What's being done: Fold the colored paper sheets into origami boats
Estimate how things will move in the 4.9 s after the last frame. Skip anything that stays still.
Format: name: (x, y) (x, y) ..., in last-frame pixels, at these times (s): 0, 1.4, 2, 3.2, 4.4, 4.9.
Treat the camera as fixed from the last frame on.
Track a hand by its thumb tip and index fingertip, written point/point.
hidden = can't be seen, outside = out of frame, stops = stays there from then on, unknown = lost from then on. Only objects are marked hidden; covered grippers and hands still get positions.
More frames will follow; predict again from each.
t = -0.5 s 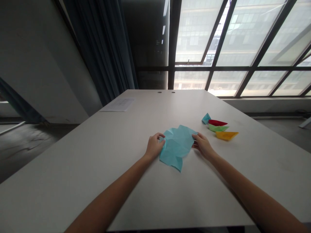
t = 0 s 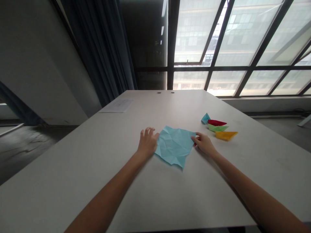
light blue creased paper sheet: (175, 146) (143, 134) stops
yellow origami paper: (225, 135) (183, 130) (179, 142) (174, 147) (175, 145) (167, 136)
left hand: (156, 140)/(159, 137) (169, 137)/(168, 131) (178, 143)/(179, 142) (170, 147)/(174, 141) (171, 140)/(171, 145) (159, 136)/(162, 137)
right hand: (192, 137)/(191, 137) (190, 143)/(181, 140) (181, 149)/(181, 145) (186, 140)/(186, 143) (182, 150)/(176, 143) (180, 154)/(172, 151)

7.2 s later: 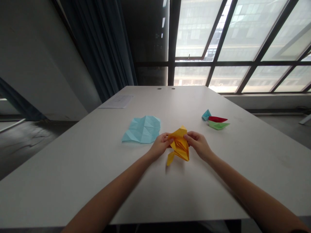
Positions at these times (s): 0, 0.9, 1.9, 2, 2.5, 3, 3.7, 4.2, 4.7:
yellow origami paper: (179, 144) (174, 144) (174, 145) (173, 144) (176, 139) (178, 139) (180, 139) (180, 138) (179, 141)
left hand: (176, 139)/(176, 136) (170, 134)/(168, 140) (169, 142)/(170, 139) (168, 142)/(169, 140) (170, 139)/(167, 133) (174, 144)/(174, 141) (179, 146)/(176, 134) (176, 148)/(175, 134) (171, 145)/(171, 137)
right hand: (185, 136)/(183, 137) (179, 145)/(177, 142) (180, 145)/(179, 146) (179, 147)/(178, 148) (184, 138)/(185, 138) (187, 135)/(186, 136) (181, 141)/(181, 136) (186, 138)/(182, 135) (186, 137)/(184, 135)

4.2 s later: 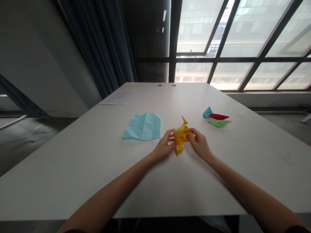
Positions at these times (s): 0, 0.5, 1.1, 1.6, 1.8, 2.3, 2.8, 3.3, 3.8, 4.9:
yellow origami paper: (182, 135) (181, 138) (180, 129) (185, 136) (185, 135) (181, 137) (184, 137) (186, 139) (172, 129) (144, 126)
left hand: (178, 145)/(177, 131) (172, 142)/(173, 134) (167, 134)/(167, 128) (174, 140)/(175, 138) (176, 142)/(174, 142) (167, 132)/(168, 131) (170, 132)/(166, 134) (174, 133)/(170, 138) (150, 113)/(151, 114) (155, 123)/(150, 118)
right hand: (188, 135)/(184, 132) (189, 134)/(186, 132) (192, 132)/(191, 132) (189, 133)/(187, 132) (189, 134)/(186, 131) (194, 129)/(190, 128) (195, 129)/(192, 127) (196, 129)/(193, 127) (190, 127)/(186, 125) (159, 130)/(159, 124)

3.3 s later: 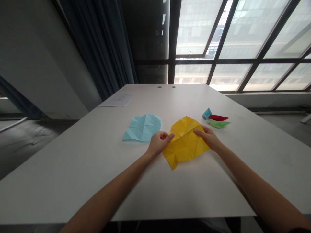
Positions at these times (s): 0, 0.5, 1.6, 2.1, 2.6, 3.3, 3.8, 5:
yellow origami paper: (185, 140) (171, 131) (144, 128) (143, 128) (136, 127) (137, 124) stops
light green origami paper: (219, 124) (219, 124) (219, 124) (219, 124) (215, 123) (180, 133) (177, 130) (185, 148)
left hand: (174, 135)/(170, 140) (150, 115)/(151, 116) (155, 125)/(150, 119) (156, 126)/(151, 121) (151, 127)/(145, 119) (191, 142)/(182, 126) (175, 130)/(175, 134) (183, 142)/(180, 131)
right hand: (195, 130)/(191, 128) (189, 129)/(185, 127) (159, 132)/(159, 126) (174, 126)/(172, 123) (223, 123)/(219, 121) (184, 132)/(185, 135) (190, 134)/(193, 136) (189, 140)/(185, 138)

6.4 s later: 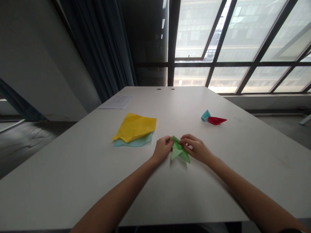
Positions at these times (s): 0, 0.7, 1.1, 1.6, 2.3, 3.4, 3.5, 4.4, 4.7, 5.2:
light green origami paper: (179, 150) (179, 149) (180, 148) (181, 144) (178, 142) (175, 139) (175, 138) (176, 141) (177, 143) (176, 136)
left hand: (175, 139)/(176, 142) (174, 140)/(176, 141) (175, 143)/(177, 144) (176, 141)/(174, 144) (169, 133)/(168, 138) (176, 141)/(171, 136) (175, 141)/(170, 136) (166, 136)/(167, 138) (172, 140)/(170, 140) (162, 133)/(162, 135)
right hand: (184, 145)/(179, 144) (181, 148)/(177, 145) (185, 136)/(186, 138) (186, 135)/(191, 131) (180, 150)/(176, 138) (180, 144)/(179, 136) (179, 145)/(178, 138) (189, 143)/(183, 136) (185, 143)/(183, 139) (187, 138)/(187, 139)

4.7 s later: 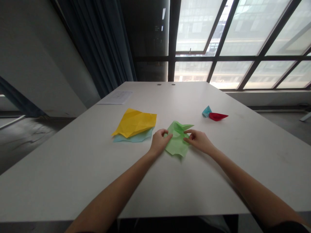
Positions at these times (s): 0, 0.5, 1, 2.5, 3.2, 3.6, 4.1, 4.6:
yellow origami paper: (135, 122) (135, 122) (135, 122) (135, 122) (135, 122) (140, 140) (138, 139) (143, 142)
light green origami paper: (177, 138) (176, 131) (175, 129) (176, 123) (136, 118) (140, 126) stops
left hand: (172, 135)/(170, 135) (162, 128)/(162, 130) (157, 128)/(152, 122) (164, 130)/(154, 113) (126, 119)/(131, 110) (125, 130)/(132, 119) (128, 127)/(128, 121) (126, 129)/(127, 121)
right hand: (186, 139)/(184, 135) (188, 133)/(188, 134) (194, 131)/(196, 134) (198, 128)/(199, 130) (148, 123)/(148, 126) (150, 138)/(152, 139) (149, 132)/(154, 135) (154, 125)/(157, 124)

